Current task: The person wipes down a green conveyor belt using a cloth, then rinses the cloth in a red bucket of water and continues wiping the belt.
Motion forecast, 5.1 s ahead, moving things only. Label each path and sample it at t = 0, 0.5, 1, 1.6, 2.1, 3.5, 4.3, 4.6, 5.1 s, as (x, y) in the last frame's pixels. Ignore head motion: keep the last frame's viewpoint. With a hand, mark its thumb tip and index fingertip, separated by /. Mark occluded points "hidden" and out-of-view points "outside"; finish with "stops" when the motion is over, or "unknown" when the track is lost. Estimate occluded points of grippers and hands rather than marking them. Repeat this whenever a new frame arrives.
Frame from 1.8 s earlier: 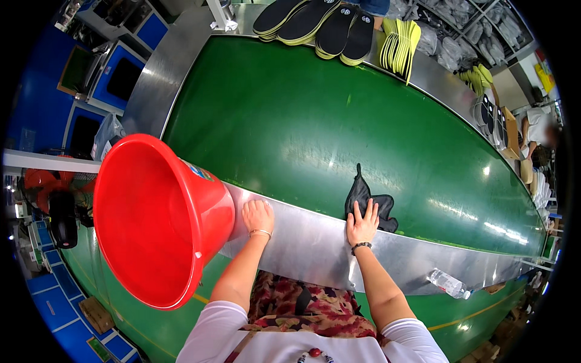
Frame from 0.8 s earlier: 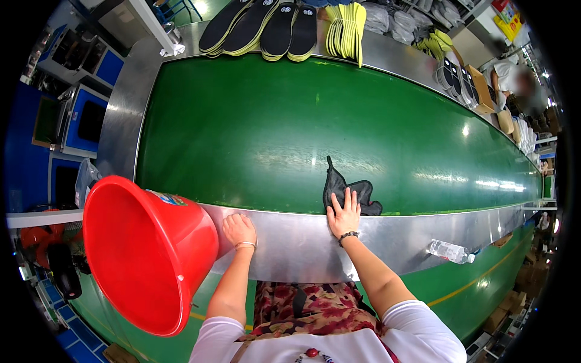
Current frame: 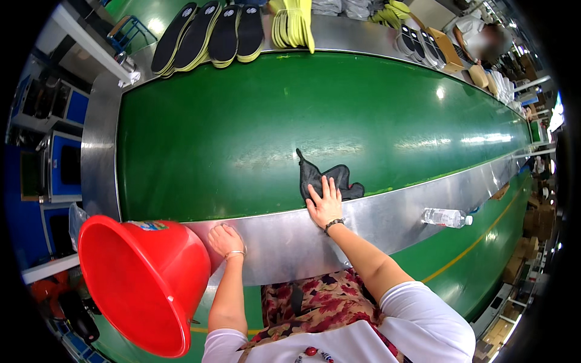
dark grey and maroon cloth: (324, 181) (323, 181) (325, 181) (327, 181) (212, 194) (214, 88) (188, 97) (242, 189) (229, 191)
left hand: (224, 227)/(222, 230) (221, 227)/(220, 232) (220, 226)/(219, 232) (221, 226)/(221, 231) (222, 228)/(222, 235) (227, 240)/(227, 245) (234, 237)/(231, 240) (230, 236)/(229, 241) (230, 232)/(228, 237)

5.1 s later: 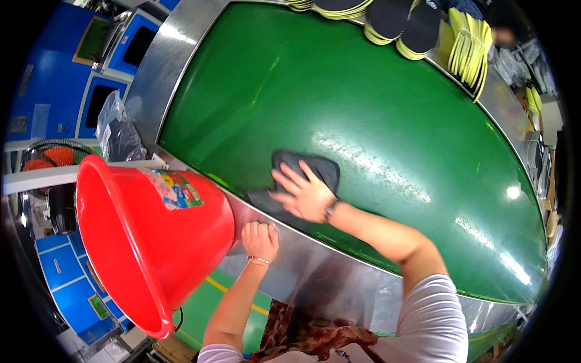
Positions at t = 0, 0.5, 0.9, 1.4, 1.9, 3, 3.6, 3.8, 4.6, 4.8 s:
dark grey and maroon cloth: (300, 186) (235, 140) (319, 41) (236, 65) (199, 147) (337, 226) (386, 257) (386, 256) (384, 252) (384, 251)
left hand: (272, 226)/(267, 230) (276, 230)/(271, 233) (278, 231)/(272, 239) (278, 235)/(272, 240) (278, 235)/(273, 238) (264, 207)/(260, 212) (261, 202)/(257, 206) (260, 202)/(256, 207) (259, 199)/(254, 203) (258, 195)/(253, 200)
right hand: (291, 203)/(281, 188) (232, 140)/(225, 129) (297, 35)/(311, 23) (229, 69)/(230, 61) (190, 162)/(185, 156) (311, 235)/(316, 227) (363, 258)/(372, 250) stops

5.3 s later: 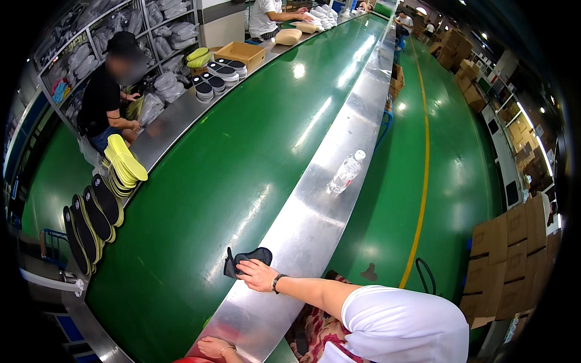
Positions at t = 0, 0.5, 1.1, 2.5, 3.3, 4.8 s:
right hand: (248, 283)/(239, 276) (247, 283)/(239, 276) (247, 283)/(239, 276) (249, 282)/(240, 275) (251, 281)/(242, 274) (259, 270)/(245, 264)

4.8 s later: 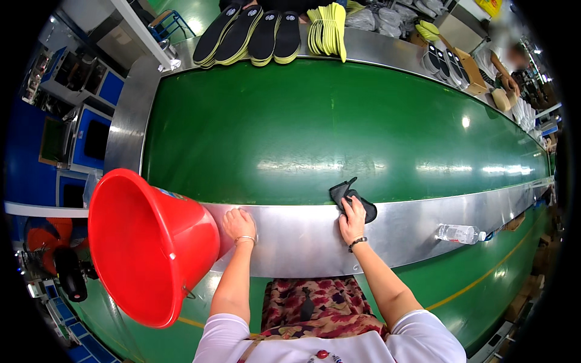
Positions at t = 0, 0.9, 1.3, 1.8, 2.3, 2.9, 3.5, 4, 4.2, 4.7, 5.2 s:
dark grey and maroon cloth: (351, 201) (322, 162) (336, 116) (275, 120) (288, 83) (255, 83) (289, 175) (238, 185) (251, 85) (210, 170) (197, 110)
left hand: (241, 210)/(239, 214) (238, 216)/(235, 220) (232, 223)/(231, 231) (232, 225)/(231, 232) (237, 226)/(235, 232) (244, 227)/(242, 230) (246, 222)/(243, 227) stops
right hand: (345, 215)/(344, 200) (306, 165)/(308, 147) (327, 120)/(329, 108) (268, 122)/(265, 110) (279, 81)/(288, 69) (242, 83)/(247, 69) (293, 180)/(276, 170) (235, 190)/(220, 182) (237, 93)/(239, 81) (213, 173)/(203, 166) (189, 121)/(188, 107)

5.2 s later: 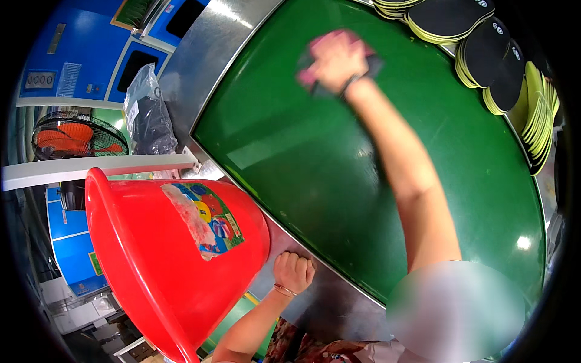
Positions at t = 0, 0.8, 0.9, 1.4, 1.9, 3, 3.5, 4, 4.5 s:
dark grey and maroon cloth: (339, 64) (301, 187) (329, 219) (318, 184) (416, 55) (269, 169) (421, 282) (164, 265) (268, 212)
left hand: (311, 260)/(304, 265) (312, 254)/(306, 257) (311, 254)/(305, 257) (314, 253)/(307, 256) (313, 260)/(305, 267) (312, 257)/(305, 262) (332, 247)/(328, 243) (210, 334)/(206, 333) (195, 310)/(190, 309)
right hand: (319, 72)/(327, 49) (290, 204)/(282, 181) (316, 244)/(304, 223) (302, 202)/(291, 181) (399, 38)/(415, 29) (259, 194)/(247, 175) (443, 280)/(445, 270) (142, 269)/(158, 251) (266, 231)/(252, 207)

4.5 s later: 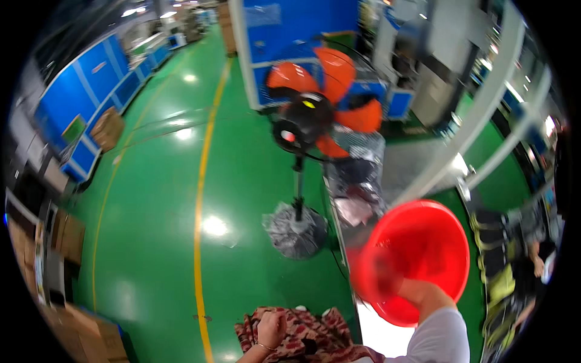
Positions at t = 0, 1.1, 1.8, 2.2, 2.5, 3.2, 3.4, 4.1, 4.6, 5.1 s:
dark grey and maroon cloth: (381, 275) hidden (368, 259) (366, 257) (385, 255) (374, 226) (373, 245) (381, 263) (395, 223) (406, 226)
left hand: (280, 318)/(280, 315) (395, 211)/(397, 216) (391, 230)/(386, 223) (391, 241)/(384, 234) (387, 223)/(376, 226) (380, 201)/(380, 205) (390, 226)/(383, 223) (378, 251)/(378, 231) (396, 211)/(399, 208) (408, 220)/(413, 218)
right hand: (371, 285)/(365, 267) (406, 218)/(399, 219) (368, 254)/(372, 254) (367, 268)/(371, 263) (387, 247)/(387, 241) (394, 211)/(389, 217) (378, 236)/(378, 237) (377, 264)/(376, 261) (413, 216)/(406, 218) (410, 250)/(416, 232)

